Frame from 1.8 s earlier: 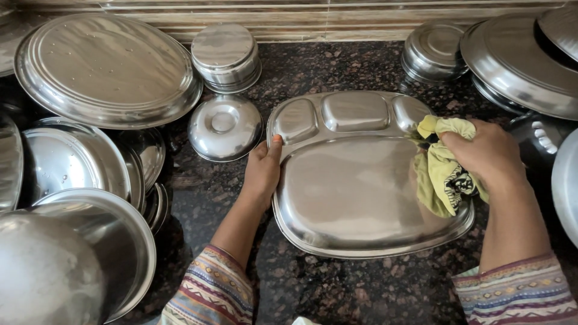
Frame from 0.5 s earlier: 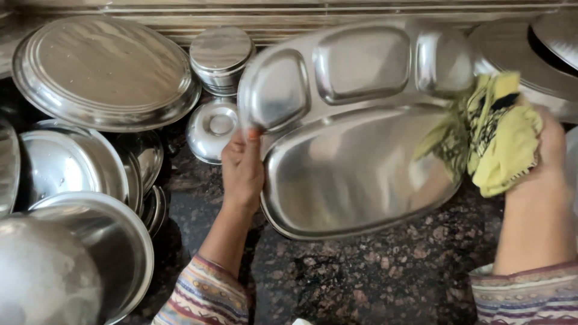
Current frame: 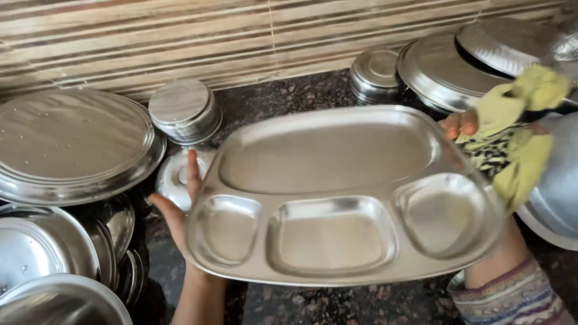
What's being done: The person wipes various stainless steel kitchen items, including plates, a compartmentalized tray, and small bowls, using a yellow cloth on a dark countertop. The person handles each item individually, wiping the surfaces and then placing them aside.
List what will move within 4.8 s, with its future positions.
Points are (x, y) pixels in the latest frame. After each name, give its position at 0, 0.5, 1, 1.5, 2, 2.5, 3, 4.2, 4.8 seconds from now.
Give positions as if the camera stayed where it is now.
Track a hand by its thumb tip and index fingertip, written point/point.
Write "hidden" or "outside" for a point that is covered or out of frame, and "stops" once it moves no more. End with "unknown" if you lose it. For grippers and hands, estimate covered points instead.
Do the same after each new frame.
yellow cloth with black print: (510, 140) (421, 150) (378, 166) (327, 160) (263, 185) (274, 209) (358, 227) (412, 243) (444, 248)
left hand: (146, 198)/(191, 151) (229, 191)/(237, 172) (237, 189)/(250, 182) (244, 191)/(252, 185) (219, 181)/(252, 187) (216, 175)/(259, 181) (256, 186)/(258, 183) (254, 183)/(257, 181) (258, 184)/(270, 185)
right hand: (535, 132)/(522, 132) (431, 133)/(424, 133) (371, 151)/(380, 139) (313, 142)/(322, 132) (256, 183)/(249, 174) (261, 246)/(264, 234) (347, 240)/(347, 224) (410, 262)/(406, 246) (410, 274)/(399, 230)

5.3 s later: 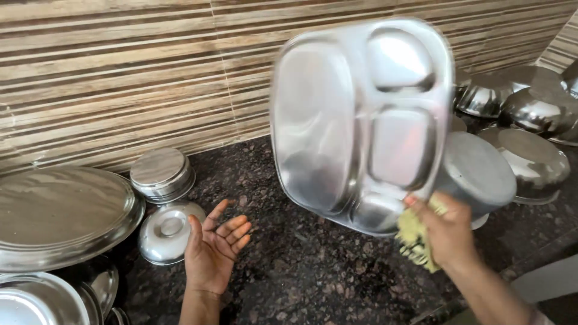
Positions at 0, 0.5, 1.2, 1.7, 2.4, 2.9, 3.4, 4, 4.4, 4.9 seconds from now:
steel compartment tray: (361, 126) (438, 114) (417, 110) (413, 116) (405, 131) stops
yellow cloth with black print: (419, 235) (461, 174) (453, 144) (452, 161) (449, 199) (294, 238) (271, 230) (283, 259) (279, 231) (291, 271)
shallow steel bowl with dimpled base: (170, 232) (170, 232) (170, 232) (175, 226) (258, 221) (275, 237) (280, 239) (283, 230) (279, 235) (272, 225)
left hand: (190, 215)/(227, 202) (191, 218)/(224, 206) (209, 235)/(184, 224) (204, 243)/(182, 217) (234, 219)/(210, 206) (236, 220)/(253, 224) (242, 221)/(249, 218) (245, 220)/(251, 204) (244, 219)/(249, 206) (233, 221)/(233, 212)
right hand: (412, 201)/(406, 198) (488, 146)/(476, 136) (474, 127)/(458, 118) unknown

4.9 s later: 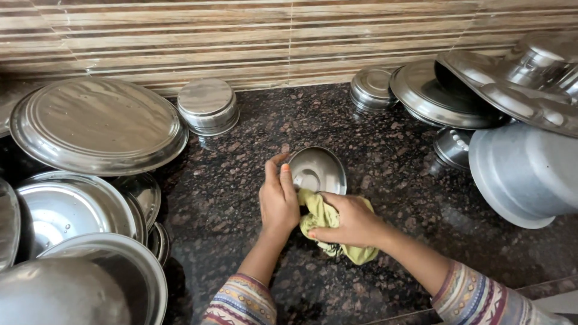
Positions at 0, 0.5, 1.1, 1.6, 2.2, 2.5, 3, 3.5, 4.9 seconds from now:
yellow cloth with black print: (332, 226) (328, 206) (347, 177) (299, 207) (331, 180) (362, 178) (372, 173) (337, 184) (319, 187)
shallow steel bowl with dimpled base: (316, 179) (307, 174) (311, 189) (319, 186) (300, 178) (308, 175) (335, 196) (299, 177) (282, 171)
left hand: (284, 165)/(284, 156) (263, 162)/(270, 156) (293, 176)/(303, 177) (269, 180)/(305, 182) (260, 165)/(292, 162) (285, 177)/(297, 172) (342, 220)/(339, 212) (272, 177)/(290, 168) (242, 167)/(260, 157)
right hand: (312, 234)/(319, 207) (327, 221)/(327, 192) (346, 161)/(340, 159) (302, 240)/(297, 216) (329, 171)/(329, 160) (356, 156)/(342, 151) (372, 168)/(363, 162) (335, 178)/(330, 173) (311, 187)/(315, 161)

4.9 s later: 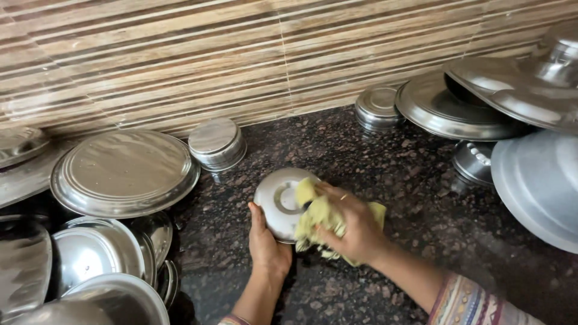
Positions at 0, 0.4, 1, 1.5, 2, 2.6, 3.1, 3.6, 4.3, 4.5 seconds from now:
yellow cloth with black print: (325, 221) (370, 186) (350, 233) (339, 236) (336, 238) (333, 240) (335, 243) (339, 240) (338, 237) (344, 222)
shallow steel bowl with dimpled base: (289, 204) (254, 194) (276, 198) (298, 168) (458, 80) (478, 75) hidden hidden hidden hidden
round ridged steel container: (218, 144) (218, 144) (218, 144) (218, 144) (218, 144) (218, 144) (218, 144) (254, 161) (240, 188) (232, 203)
left hand: (249, 203)/(269, 190) (209, 200)/(233, 184) (237, 194)/(250, 182) (271, 175)/(278, 162) (439, 71)/(437, 72) (288, 135)/(254, 125) (241, 162)/(202, 136) (263, 178)/(231, 156) (196, 198)/(219, 194) (186, 210)/(216, 207)
right hand: (317, 221)/(320, 193) (362, 177)/(372, 164) (324, 234)/(330, 219) (323, 255)/(317, 226) (318, 270)/(318, 242) (319, 262)/(310, 230) (320, 264)/(313, 230) (320, 251)/(316, 227) (324, 227)/(320, 223) (332, 211)/(328, 207)

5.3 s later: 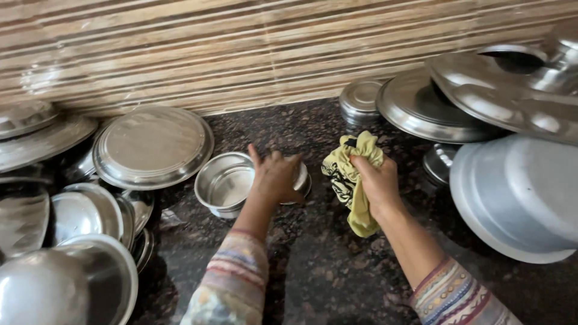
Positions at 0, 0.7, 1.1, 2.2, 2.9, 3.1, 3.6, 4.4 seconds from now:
yellow cloth with black print: (354, 181) (333, 202) (318, 187) (337, 196) (332, 207) (334, 221) (354, 205) (403, 193)
small straight-sided steel bowl: (294, 181) (313, 194) (291, 177) (315, 188) (318, 195) (322, 199) (302, 186) (354, 190)
left hand: (304, 208)/(300, 151) (308, 178)/(323, 180) (281, 167)/(304, 162) (322, 195)/(316, 153) (311, 185)/(325, 175) (322, 201)/(324, 168) (301, 200)/(307, 156) (310, 187)/(326, 193)
right hand: (354, 158)/(352, 155) (316, 192)/(324, 175) (320, 200)/(334, 171) (324, 230)/(328, 188) (302, 244)/(329, 187) (308, 247)/(320, 185) (369, 188)/(336, 187) (397, 174)/(387, 155)

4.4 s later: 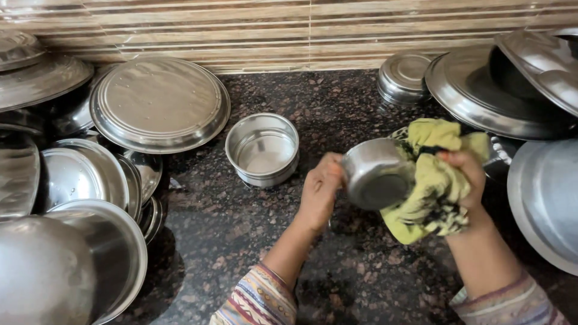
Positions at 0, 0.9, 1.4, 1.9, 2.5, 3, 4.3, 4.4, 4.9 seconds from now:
yellow cloth with black print: (432, 181) (357, 195) (380, 202) (388, 192) (382, 195) (402, 185) (377, 169) (377, 174) (363, 208)
small straight-sided steel bowl: (377, 173) (344, 188) (356, 170) (355, 178) (347, 197) (344, 175) (343, 183) (345, 183) (338, 175)
left hand: (331, 167)/(344, 174) (309, 178)/(358, 176) (364, 182)/(368, 190) (341, 169)/(354, 193) (317, 164)/(333, 199) (311, 156)/(332, 160) (352, 173)/(349, 157) (360, 180)/(350, 153) (336, 180)/(341, 141)
right hand: (430, 160)/(418, 138) (354, 213)/(347, 178) (390, 169)/(368, 177) (418, 158)/(386, 162) (376, 176)/(366, 179) (401, 180)/(394, 176) (332, 225)/(352, 170) (333, 223)/(353, 171) (363, 207)/(343, 173)

